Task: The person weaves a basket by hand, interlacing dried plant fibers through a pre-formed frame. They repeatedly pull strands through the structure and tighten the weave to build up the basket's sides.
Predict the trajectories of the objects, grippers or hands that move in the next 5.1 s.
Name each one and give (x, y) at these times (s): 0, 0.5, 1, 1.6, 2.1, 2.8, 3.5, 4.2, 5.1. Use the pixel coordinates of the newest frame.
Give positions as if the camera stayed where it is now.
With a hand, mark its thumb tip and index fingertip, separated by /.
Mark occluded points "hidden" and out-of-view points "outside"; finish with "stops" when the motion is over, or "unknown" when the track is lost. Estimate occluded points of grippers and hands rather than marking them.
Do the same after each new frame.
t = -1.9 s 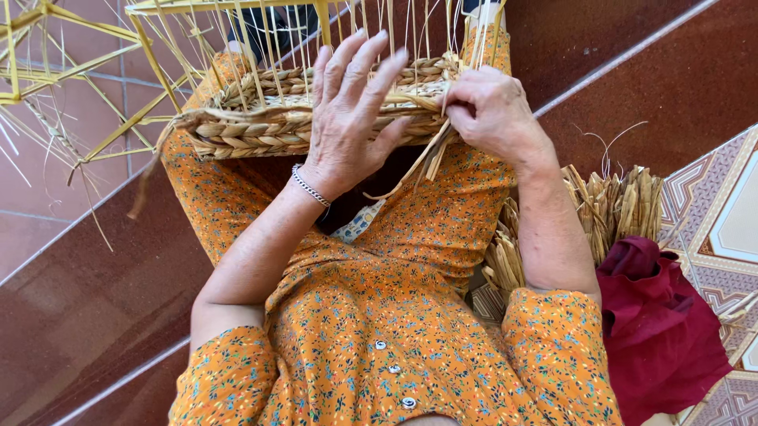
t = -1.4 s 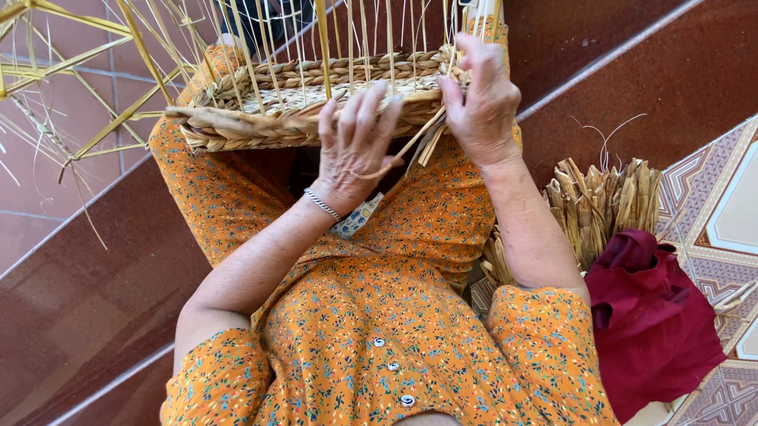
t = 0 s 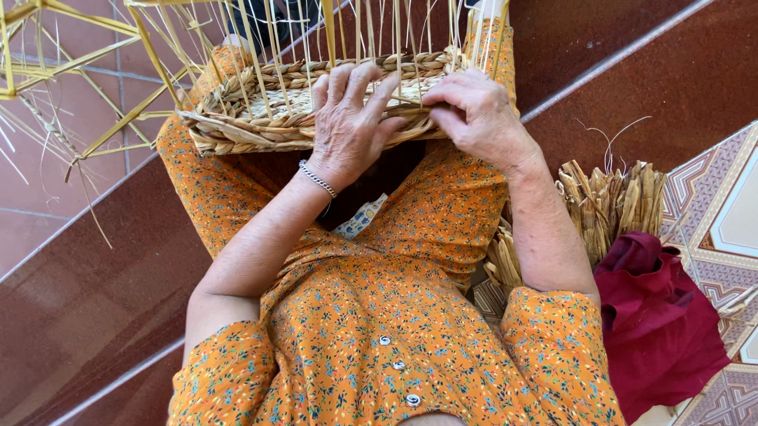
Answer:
woven basket on a frame: (326, 101) (344, 117) (341, 110) (357, 115) (328, 93) (326, 92) (325, 91) (322, 93) (332, 91)
dried fiber strand: hidden hidden (621, 238) (391, 166) (307, 115) (271, 101) (255, 114) (327, 58) (264, 112)
left hand: (404, 122)/(396, 88) (362, 126)/(356, 130) (355, 124)/(351, 124) (354, 141)/(363, 130) unknown
right hand: (428, 111)/(429, 101) (436, 121)/(439, 118) (629, 215)/(644, 218) (389, 176)/(400, 167) (432, 88)/(436, 77) (438, 107)/(441, 104) (426, 87)/(412, 82) (424, 93)/(422, 84) (407, 93)/(414, 94)

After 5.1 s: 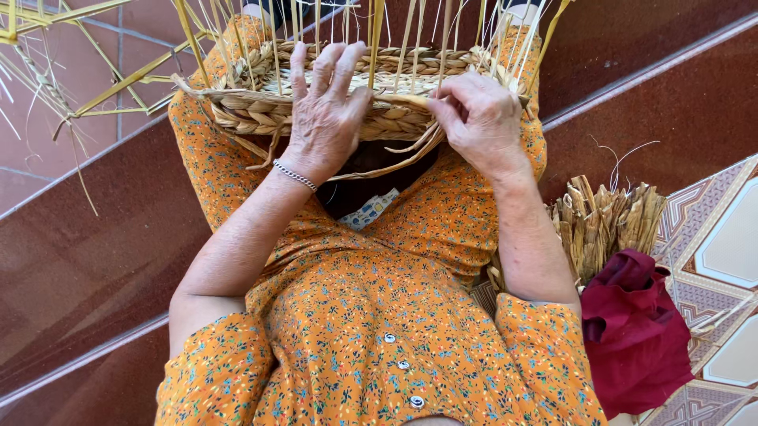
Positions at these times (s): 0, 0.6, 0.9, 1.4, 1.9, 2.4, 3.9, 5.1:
dried fiber strand: (290, 101) (295, 107) (321, 116) (389, 37) (308, 24) (272, 82) (278, 109) (268, 64)
left hand: (361, 111)/(361, 89) (373, 158)/(355, 121) (352, 135)/(344, 134) (417, 92)/(418, 67) (387, 86)/(410, 111) (381, 111)/(384, 82) (343, 130)/(338, 109) (366, 135)/(375, 106)
right hand: (436, 100)/(443, 102) (439, 83)/(445, 64) (441, 129)/(432, 104) (438, 110)/(439, 97) (433, 105)/(427, 86) (420, 108)/(422, 107) (396, 129)/(392, 98) (399, 95)/(396, 86)

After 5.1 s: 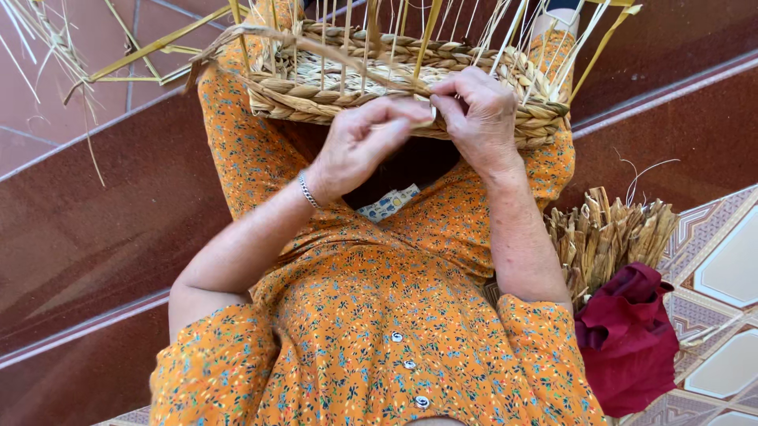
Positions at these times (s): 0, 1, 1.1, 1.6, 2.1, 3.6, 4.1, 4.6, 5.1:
woven basket on a frame: (400, 80) (399, 77) (399, 76) (407, 76) (409, 76) (417, 114) (408, 101) (423, 93) (423, 93)
dried fiber strand: (308, 47) (302, 85) (298, 81) hidden hidden hidden hidden hidden hidden
dried fiber strand: hidden hidden hidden hidden hidden hidden (578, 271) (563, 206) (319, 193)
left hand: (407, 132)/(417, 104) (354, 132)/(353, 109) (346, 112)/(348, 99) (424, 50)/(435, 22) (411, 43)/(402, 41) (228, 104)/(254, 101) (188, 88)/(221, 83) (258, 157)/(263, 152) (144, 137)/(176, 125)
right hand: (438, 93)/(436, 83) (432, 67)/(424, 60) (426, 82)/(421, 73) (434, 57)/(445, 40) (429, 73)/(427, 65) (528, 126)/(596, 101) (585, 258)/(594, 257) (574, 216)/(573, 209) (387, 147)/(387, 134)

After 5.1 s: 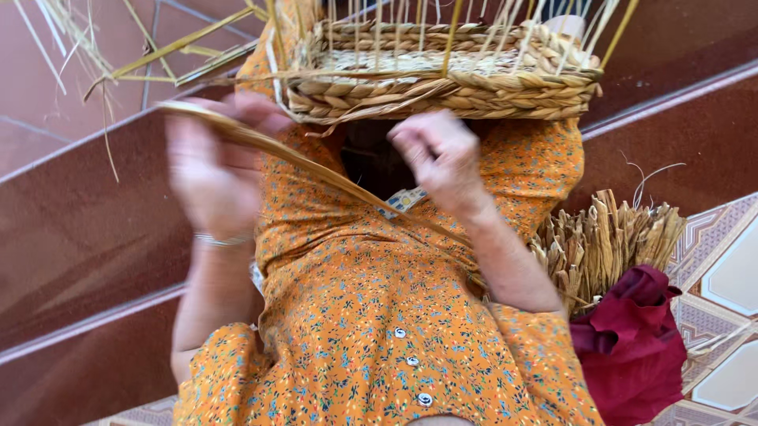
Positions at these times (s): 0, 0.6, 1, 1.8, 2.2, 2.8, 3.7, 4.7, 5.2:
dried fiber strand: (332, 180) (344, 74) (320, 81) (329, 94) (345, 44) (322, 1) (341, 40) (322, 52) (301, 54)
left hand: (169, 117)/(199, 107) (255, 84)/(248, 68) (432, 84)/(421, 76) (360, 113)/(354, 103) (336, 43)/(301, 29) (427, 44)/(420, 42) (370, 56)/(390, 61) (399, 65)/(378, 69) (388, 42)/(390, 48)
right hand: (398, 139)/(399, 126) (430, 103)/(429, 97) (456, 93)/(451, 84) (444, 72)/(434, 69) (437, 90)/(431, 72) (443, 72)/(440, 58) (431, 65)/(431, 52) (417, 74)/(421, 72) (413, 73)/(417, 70)

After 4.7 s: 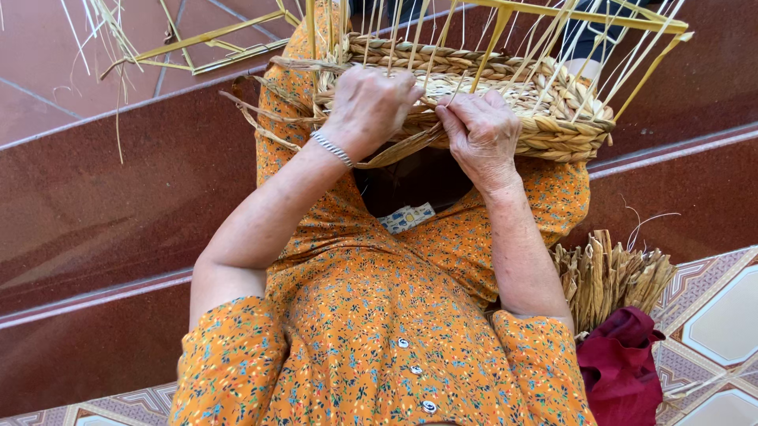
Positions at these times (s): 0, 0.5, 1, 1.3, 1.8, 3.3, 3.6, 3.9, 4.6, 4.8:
dried fiber strand: (349, 73) (330, 74) (357, 73) (351, 89) (365, 103) (344, 67) (360, 83) (349, 130) (328, 107) (316, 87)
left hand: (422, 95)/(401, 95) (415, 74)/(416, 79) (368, 62)/(366, 29) (392, 98)/(390, 80) (371, 99)/(350, 95) (380, 92)/(401, 99) (376, 112)/(374, 69) (353, 129)/(351, 125) (365, 128)/(368, 117) (367, 97)/(364, 86)
right hand: (439, 107)/(443, 105) (435, 105)/(440, 103) (447, 98)/(452, 93) (452, 98)/(462, 97) (457, 73)/(466, 80) (439, 96)/(440, 81) (429, 108)/(433, 105) (434, 88)/(444, 97) (432, 110)/(423, 87) (423, 112)/(421, 94)

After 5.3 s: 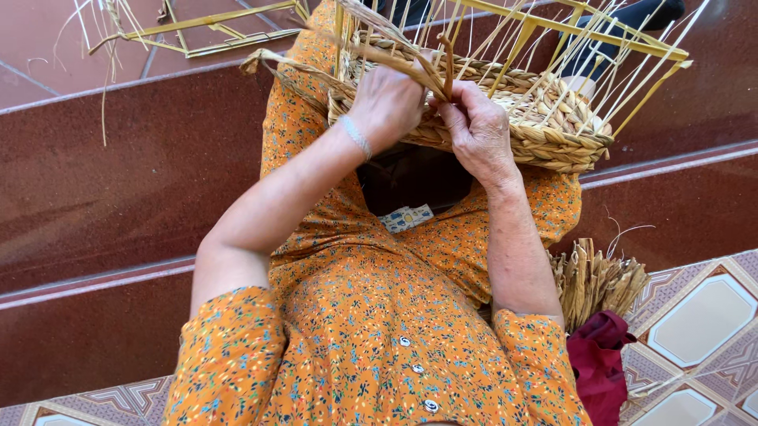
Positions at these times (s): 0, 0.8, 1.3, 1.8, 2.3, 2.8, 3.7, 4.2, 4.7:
dried fiber strand: (373, 53) (345, 104) (337, 117) (264, 72) (351, 40) (371, 53) (319, 52) (264, 59) (261, 80)
left hand: (423, 86)/(426, 74) (392, 131)/(398, 81) (365, 126)/(355, 123) (344, 131)/(344, 101) (356, 91)/(368, 73) (430, 34)/(425, 28) (234, 9)/(311, 14) unknown
right hand: (443, 99)/(441, 91) (425, 111)/(427, 107) (424, 91)/(435, 99) (428, 84)/(435, 76) (421, 99)/(421, 86) (432, 93)/(427, 80) (417, 78)/(418, 85) (414, 83)/(421, 83) (412, 79)/(419, 74)

